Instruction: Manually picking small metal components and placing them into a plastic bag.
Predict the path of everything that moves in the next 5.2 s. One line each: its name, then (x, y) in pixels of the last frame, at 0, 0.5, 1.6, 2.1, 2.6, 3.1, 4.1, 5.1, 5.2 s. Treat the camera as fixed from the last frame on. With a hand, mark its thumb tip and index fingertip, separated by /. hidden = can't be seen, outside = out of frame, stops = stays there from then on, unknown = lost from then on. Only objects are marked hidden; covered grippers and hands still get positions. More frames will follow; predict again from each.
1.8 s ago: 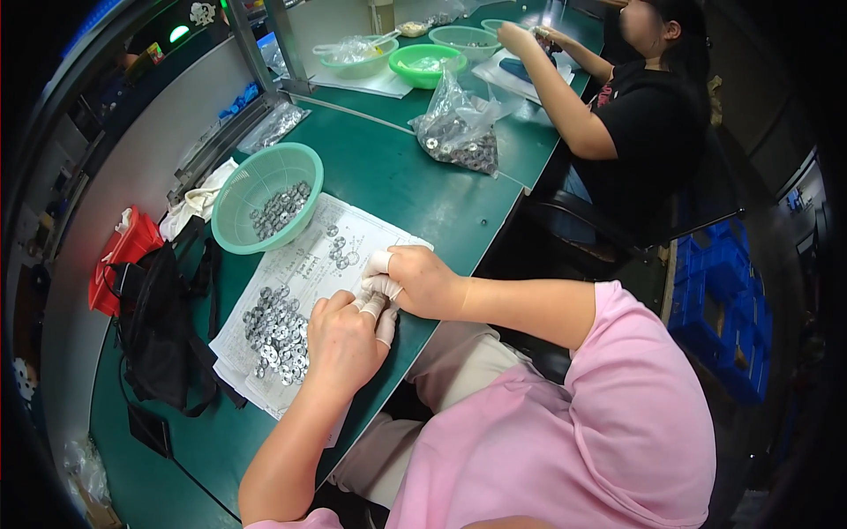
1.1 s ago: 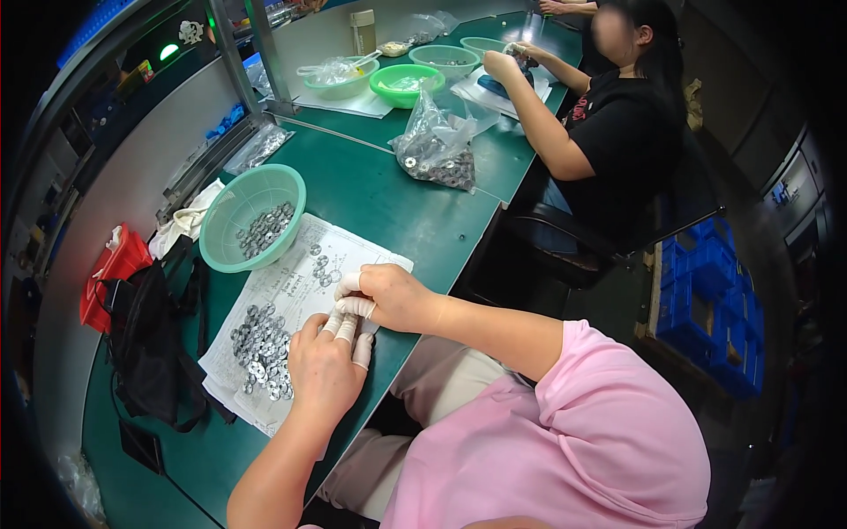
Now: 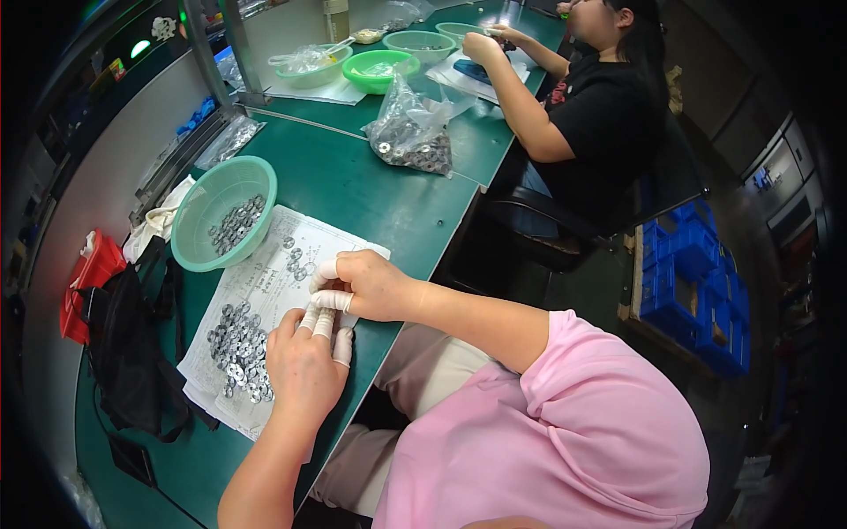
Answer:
left hand: (343, 335)/(326, 312) (339, 333)/(323, 313) (341, 332)/(328, 308) (344, 330)/(329, 318) (345, 334)/(331, 311) (344, 334)/(333, 316) (346, 337)/(338, 324) stops

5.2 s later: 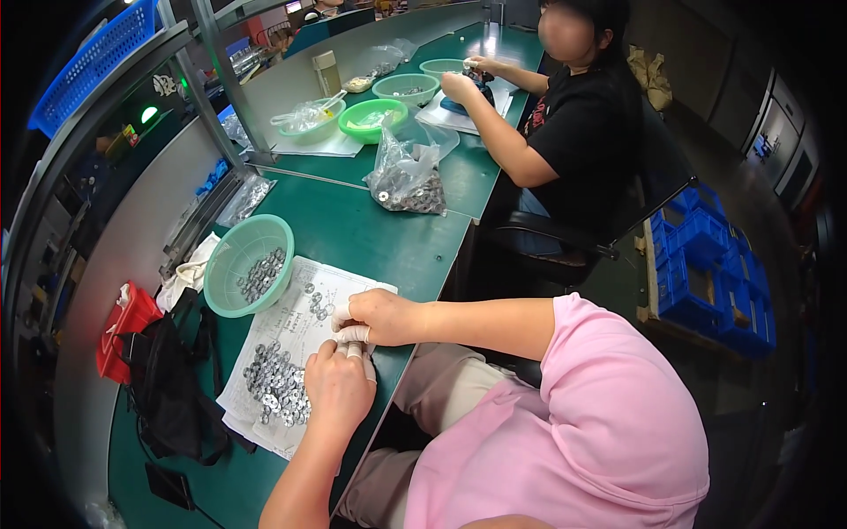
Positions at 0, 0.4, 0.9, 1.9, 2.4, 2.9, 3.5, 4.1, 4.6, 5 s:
left hand: (360, 359)/(355, 358) (362, 361)/(356, 350) (362, 357)/(357, 351) (357, 356)/(359, 343) (390, 171)/(392, 155) (336, 225)/(336, 208) (315, 313)/(304, 306) (325, 316)/(317, 307) (325, 307)/(317, 296) (322, 304)/(310, 296)
right hand: (343, 336)/(342, 330) (341, 332)/(339, 326) (342, 331)/(339, 326) (350, 303)/(354, 302) (347, 312)/(352, 309) (346, 310)/(349, 306) (351, 308)/(353, 304) (352, 302)/(356, 302) stops

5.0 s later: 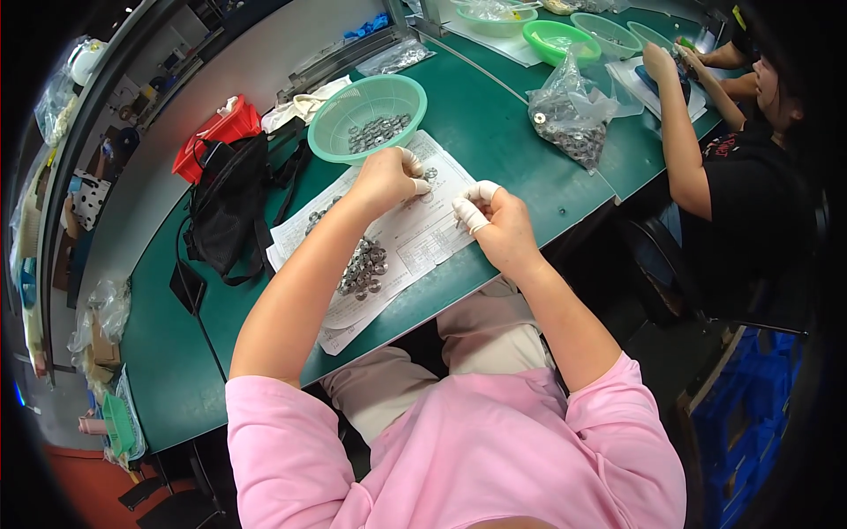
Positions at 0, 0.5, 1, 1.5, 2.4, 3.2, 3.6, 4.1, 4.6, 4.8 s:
small bunch of metal washers: (426, 173) (424, 175) (393, 114) hidden hidden hidden hidden hidden hidden hidden
left hand: (424, 189)/(416, 176) (432, 185)/(423, 176) (406, 120)/(396, 114) (343, 213)/(332, 190) (410, 270)/(400, 218) (417, 227)/(419, 218) (431, 227)/(434, 217) (423, 225)/(427, 216) (422, 226)/(427, 216) unknown

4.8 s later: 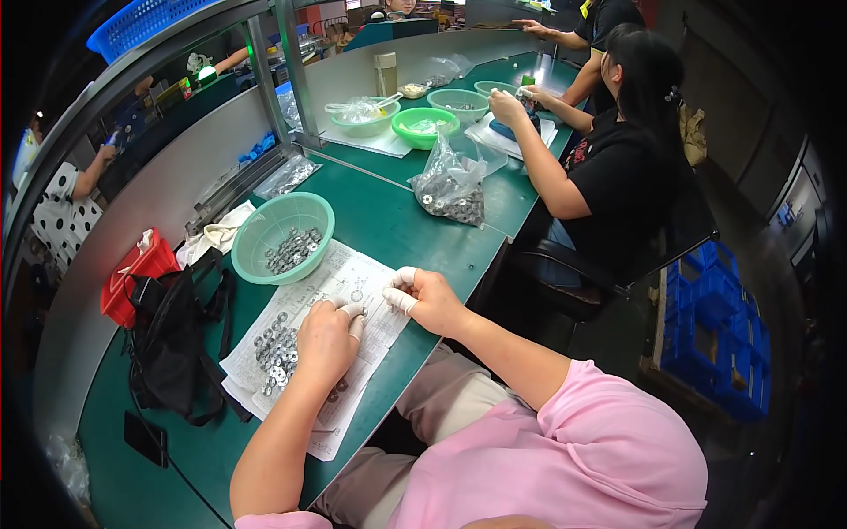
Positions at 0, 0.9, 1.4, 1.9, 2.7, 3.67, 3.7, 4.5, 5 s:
right hand: (384, 294)/(388, 295) (393, 284)/(384, 279) (389, 298)/(382, 291) (382, 304)/(378, 297) (387, 302)/(383, 296) (389, 329)/(378, 313) (390, 331)/(377, 314) (391, 340)/(377, 325) (396, 303)/(388, 297)

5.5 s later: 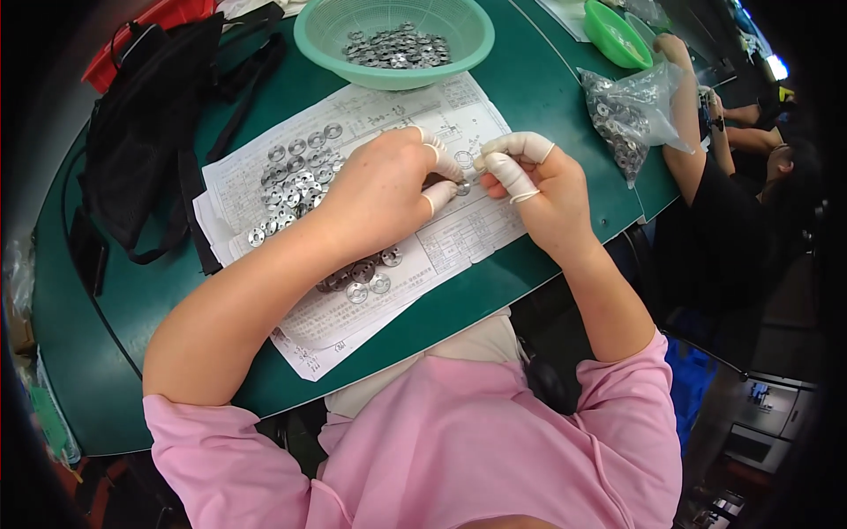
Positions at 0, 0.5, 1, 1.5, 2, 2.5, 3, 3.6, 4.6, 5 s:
left hand: (448, 189)/(452, 178) (449, 187)/(451, 175) (437, 175)/(445, 164) (437, 180)/(450, 170) (438, 184)/(448, 174) (440, 195)/(446, 190) (432, 211)/(434, 201) (432, 206)/(434, 201) (431, 169)/(441, 156) (432, 166)/(443, 160)
right hand: (491, 160)/(483, 154) (482, 156)/(478, 155) (471, 167)/(474, 160) (469, 163)/(473, 155) (475, 166)/(475, 154) (476, 170)/(483, 160) (471, 175)/(482, 169) (477, 167)/(488, 165) (466, 167)/(475, 163) (467, 163)/(474, 162)

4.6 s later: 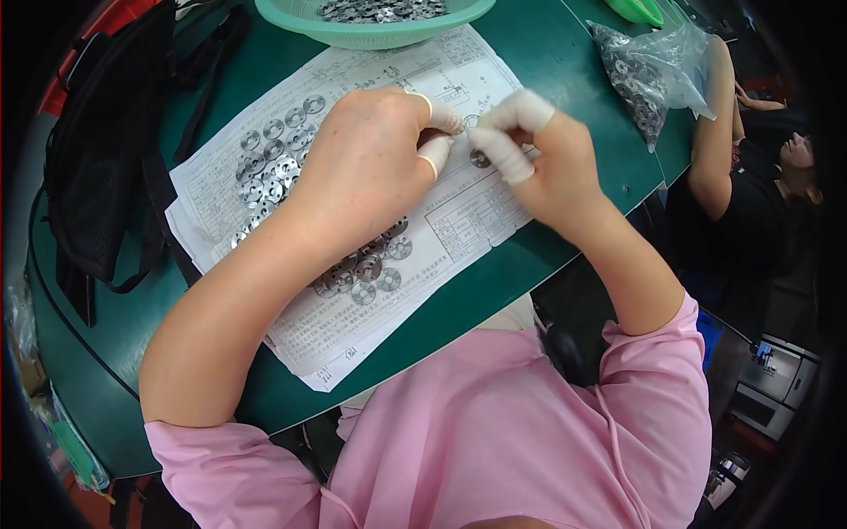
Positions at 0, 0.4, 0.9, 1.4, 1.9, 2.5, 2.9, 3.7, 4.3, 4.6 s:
left hand: (436, 140)/(446, 124) (438, 138)/(449, 128) (443, 140)/(452, 130) (455, 158)/(460, 149) (453, 159)/(459, 147) (460, 160)/(456, 144) (463, 157)/(460, 136) (449, 163)/(450, 141) (445, 150)/(438, 131) (446, 150)/(445, 131)
right hand: (477, 135)/(487, 130) (478, 131)/(485, 129) (504, 134)/(492, 126) (496, 118)/(488, 110) (480, 124)/(483, 115) (482, 123)/(486, 113) (495, 116)/(499, 106) (475, 134)/(478, 123) (468, 133)/(474, 123) (479, 129)/(481, 120)

